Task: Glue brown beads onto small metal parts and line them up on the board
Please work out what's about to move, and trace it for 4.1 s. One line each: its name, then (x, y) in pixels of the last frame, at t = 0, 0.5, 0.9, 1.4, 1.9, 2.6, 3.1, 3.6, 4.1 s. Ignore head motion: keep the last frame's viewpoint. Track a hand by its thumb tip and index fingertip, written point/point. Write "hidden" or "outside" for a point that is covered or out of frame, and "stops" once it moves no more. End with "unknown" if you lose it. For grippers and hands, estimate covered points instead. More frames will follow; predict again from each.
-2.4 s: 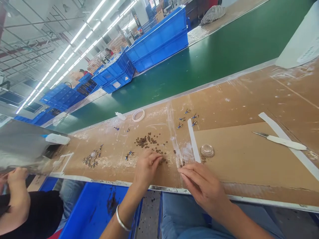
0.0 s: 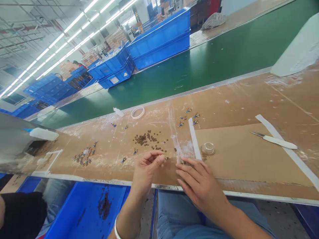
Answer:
small metal part: (165, 158) (197, 147) (201, 143) (197, 140) (204, 140) (199, 140) (158, 156) (160, 156) (164, 154)
left hand: (164, 156)/(163, 155) (200, 148)/(193, 145) (203, 145)/(198, 143) (199, 143)/(195, 138) (204, 140)/(199, 142) (198, 141)/(193, 141) (159, 157)/(156, 157) (157, 156)/(156, 156) (163, 154)/(163, 155)
right hand: (180, 177)/(175, 173) (186, 173)/(181, 172) (185, 173)/(182, 174) (184, 174)/(183, 175) (186, 173)/(184, 174) (187, 172)/(184, 173) (182, 162)/(175, 158) (181, 156)/(175, 154) (187, 166)/(177, 168)

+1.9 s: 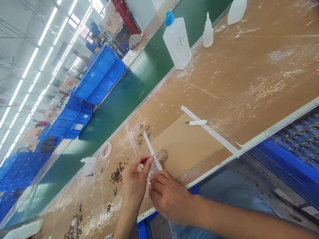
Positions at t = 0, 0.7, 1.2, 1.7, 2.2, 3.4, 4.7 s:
small metal part: (154, 157) (147, 160) (124, 196) (126, 194) (130, 189) (138, 178) (133, 203)
left hand: (151, 158)/(151, 159) (146, 163)/(144, 164) (126, 196)/(126, 195) (126, 195)/(128, 194) (131, 188)/(133, 188) (139, 177)/(141, 179) (134, 204)/(134, 203)
right hand: (152, 197)/(153, 197) (152, 196)/(151, 197) (149, 186)/(141, 186) (148, 178)/(143, 180) (152, 188)/(145, 195) (153, 193)/(149, 197) (140, 200)/(135, 203)

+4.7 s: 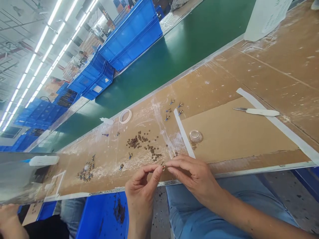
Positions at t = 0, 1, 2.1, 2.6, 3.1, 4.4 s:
small metal part: (163, 166) (155, 128) (157, 112) (160, 112) stops
small metal part: (122, 167) (122, 167) (122, 167) (122, 167) (114, 169) (191, 132)
left hand: (161, 168)/(159, 167) (153, 129)/(151, 130) (158, 109)/(154, 113) (118, 161)/(119, 162) (121, 166)/(122, 165) (189, 133)/(192, 134)
right hand: (170, 166)/(164, 167) (172, 166)/(164, 166) (172, 165)/(164, 166) (171, 173)/(163, 169) (169, 176)/(163, 172) (210, 155)/(202, 152)

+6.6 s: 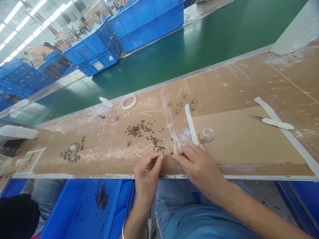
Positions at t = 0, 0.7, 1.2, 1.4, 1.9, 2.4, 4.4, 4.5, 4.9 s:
small metal part: (164, 155) (164, 154) (170, 153) (169, 152) (169, 152) (172, 155) (159, 107) stops
left hand: (162, 156)/(162, 156) (164, 155)/(164, 155) (170, 152)/(171, 154) (170, 152)/(170, 154) (171, 151)/(170, 153) (175, 156)/(174, 156) (83, 146)/(80, 145) (84, 143)/(81, 143) (118, 139)/(117, 140)
right hand: (181, 156)/(177, 160) (178, 159)/(173, 159) (185, 161)/(180, 162) (184, 162)/(180, 162) (185, 162)/(182, 163) (189, 157)/(181, 157) unknown

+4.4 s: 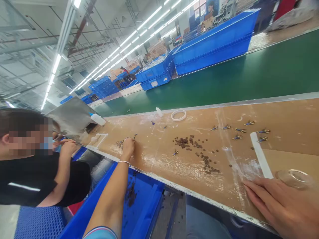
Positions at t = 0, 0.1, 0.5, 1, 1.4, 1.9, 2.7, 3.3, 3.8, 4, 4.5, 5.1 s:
small metal part: hidden hidden (174, 146) (248, 162) (279, 163) (313, 164) (261, 161) (235, 179) (242, 179) stops
left hand: (138, 139)/(135, 137) (139, 137)/(137, 136) (176, 142)/(172, 143) (251, 160)/(239, 157) (282, 165)/(274, 161) (307, 164)/(306, 165) (262, 161)/(253, 156) (238, 178)/(229, 175) (241, 179)/(238, 178) (242, 179)/(240, 179) (244, 180)/(243, 180) (242, 179)/(242, 179)

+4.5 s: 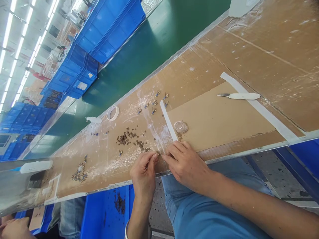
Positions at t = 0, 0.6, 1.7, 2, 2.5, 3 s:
small metal part: (158, 153) (158, 154) (159, 155) (159, 154) (159, 154) (155, 160)
left hand: (157, 155)/(159, 154) (155, 156)/(157, 154) (156, 155)/(156, 154) (157, 154)/(156, 154) (158, 153)/(158, 154) (152, 161)/(151, 160)
right hand: (168, 160)/(167, 161) (166, 161)/(164, 160) (167, 165)/(165, 162) (166, 165)/(165, 162) (167, 164)/(165, 162) (164, 159)/(160, 160)

